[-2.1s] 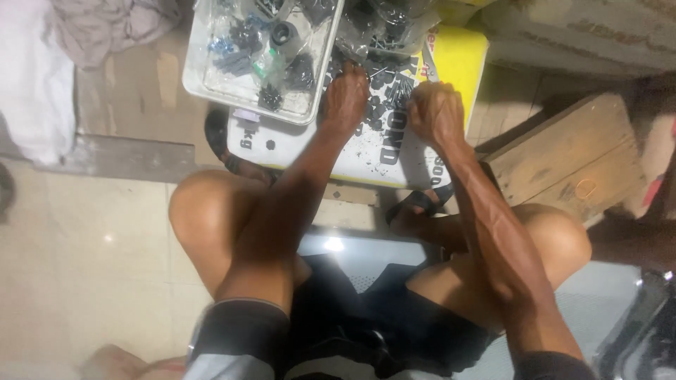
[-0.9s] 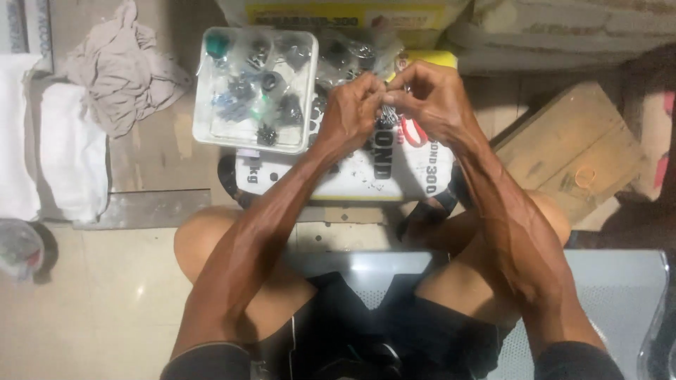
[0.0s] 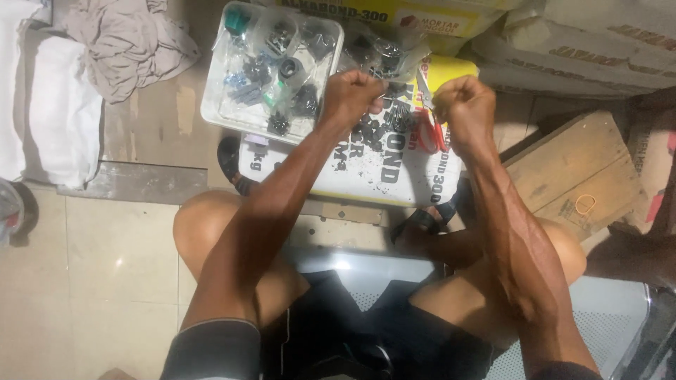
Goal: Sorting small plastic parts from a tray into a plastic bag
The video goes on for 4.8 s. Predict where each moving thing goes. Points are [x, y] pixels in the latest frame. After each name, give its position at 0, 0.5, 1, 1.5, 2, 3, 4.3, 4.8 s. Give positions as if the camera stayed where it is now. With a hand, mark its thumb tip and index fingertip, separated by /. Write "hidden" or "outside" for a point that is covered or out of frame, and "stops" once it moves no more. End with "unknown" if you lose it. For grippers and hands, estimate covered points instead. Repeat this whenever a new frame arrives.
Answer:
small black plastic part: hidden hidden hidden hidden [390, 96] [420, 79] [408, 98] hidden
left hand: [383, 84]/[378, 88] [368, 118]/[369, 112] [363, 120]/[364, 119] [369, 114]/[367, 118] [387, 98]/[389, 99] [421, 81]/[420, 78] [407, 97]/[405, 101] [377, 98]/[375, 109]
right hand: [448, 108]/[442, 95] [418, 127]/[410, 121] [411, 127]/[405, 123] [401, 121]/[396, 118] [401, 106]/[396, 93] [429, 76]/[426, 88] [431, 98]/[431, 95] [416, 124]/[409, 130]

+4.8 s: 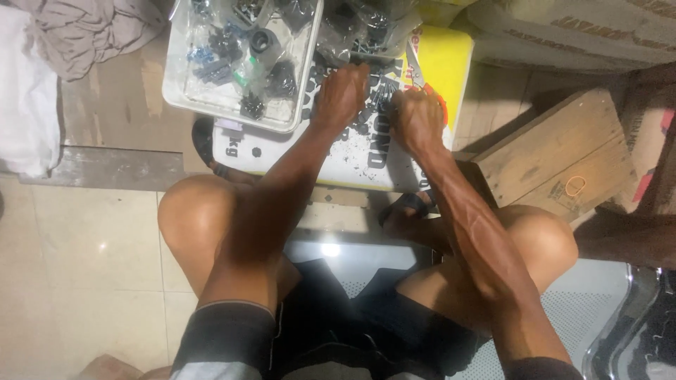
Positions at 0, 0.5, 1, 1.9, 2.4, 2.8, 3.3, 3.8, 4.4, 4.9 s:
small black plastic part: hidden hidden hidden [382, 90] [389, 89] [373, 72] hidden hidden hidden hidden
left hand: [364, 76]/[361, 89] [363, 72]/[367, 85] [344, 96]/[348, 91] [380, 85]/[380, 83] [382, 93]/[391, 99] [372, 71]/[377, 77] [358, 114]/[354, 109] [353, 110]/[351, 119] [346, 115]/[353, 118] [353, 114]/[364, 105]
right hand: [406, 105]/[398, 111] [394, 107]/[396, 114] [387, 69]/[376, 76] [401, 99]/[403, 107] [399, 90]/[397, 96] [375, 78]/[378, 73] [375, 91]/[362, 100] [383, 101]/[380, 106] [387, 107]/[386, 101] [389, 100]/[385, 98]

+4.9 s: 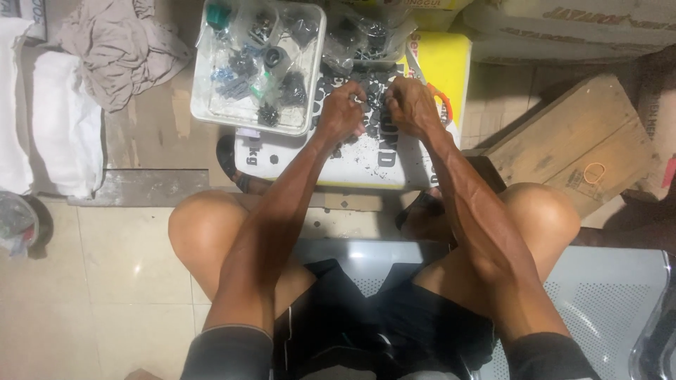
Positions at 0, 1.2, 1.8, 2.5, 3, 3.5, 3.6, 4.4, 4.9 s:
small black plastic part: hidden hidden [376, 94] [375, 92] [387, 79] hidden hidden hidden hidden
left hand: [357, 110]/[366, 101] [377, 103]/[376, 110] [374, 92]/[377, 90] [371, 82]/[369, 75] [381, 82]/[384, 82] [375, 94]/[378, 91] [367, 92]/[376, 95] [372, 130]/[374, 134] [370, 123]/[369, 125]
right hand: [392, 99]/[388, 97] [417, 77]/[409, 85] [400, 105]/[400, 105] [391, 100]/[382, 100] [392, 84]/[394, 67] [392, 105]/[390, 110] [402, 105]/[393, 111] [394, 96]/[389, 101] [401, 96]/[395, 98]

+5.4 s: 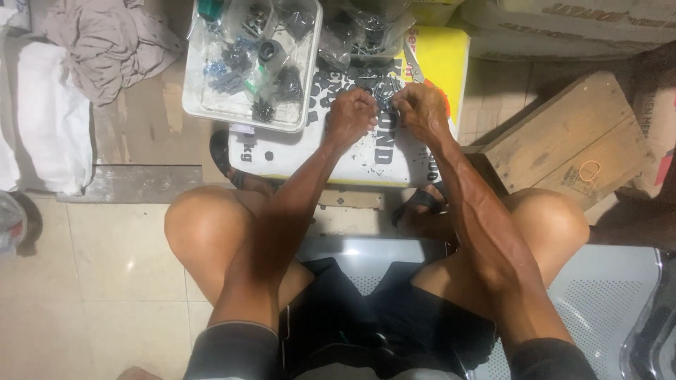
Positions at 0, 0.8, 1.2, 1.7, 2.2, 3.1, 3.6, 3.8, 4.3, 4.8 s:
small black plastic part: hidden [371, 67] [381, 75] [388, 75] [370, 61] hidden hidden hidden hidden hidden
small black plastic part: hidden hidden hidden hidden hidden hidden [364, 78] [370, 76] [380, 54] [385, 65]
left hand: [374, 106]/[377, 104] [366, 63]/[365, 57] [379, 72]/[380, 64] [378, 71]/[388, 70] [369, 62]/[374, 65] [352, 109]/[356, 115] [363, 81]/[370, 77] [372, 78]/[371, 66] [377, 55]/[378, 52] [382, 63]/[384, 67]
right hand: [397, 101]/[390, 100] [396, 81]/[391, 86] [398, 82]/[386, 87] [398, 80]/[395, 74] [370, 64]/[376, 63] [389, 109]/[384, 101] [406, 89]/[400, 83] [396, 92]/[390, 89] [393, 80]/[393, 69] [395, 77]/[392, 74]

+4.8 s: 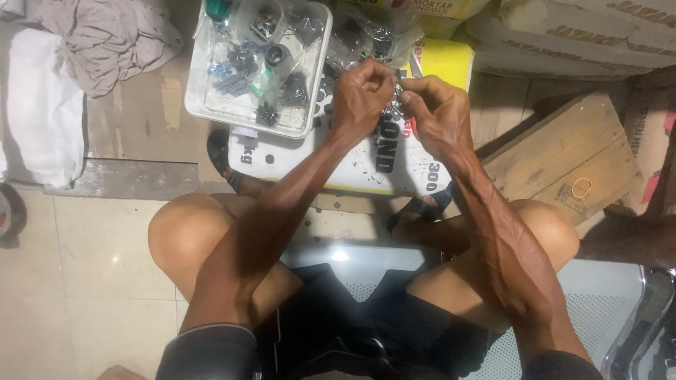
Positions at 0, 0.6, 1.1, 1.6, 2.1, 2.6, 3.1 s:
small black plastic part: hidden hidden hidden hidden [366, 101] [374, 73] [382, 80]
left hand: [391, 76]/[393, 81] [365, 124]/[364, 133] [356, 132]/[354, 126] [355, 120]/[357, 121] [368, 109]/[372, 100] [371, 74]/[374, 73] [380, 75]/[381, 73]
right hand: [405, 92]/[401, 89] [374, 89]/[369, 97] [380, 114]/[383, 113] [385, 114]/[385, 116] [414, 97]/[406, 101] [407, 98]/[401, 88] [405, 94]/[401, 87]

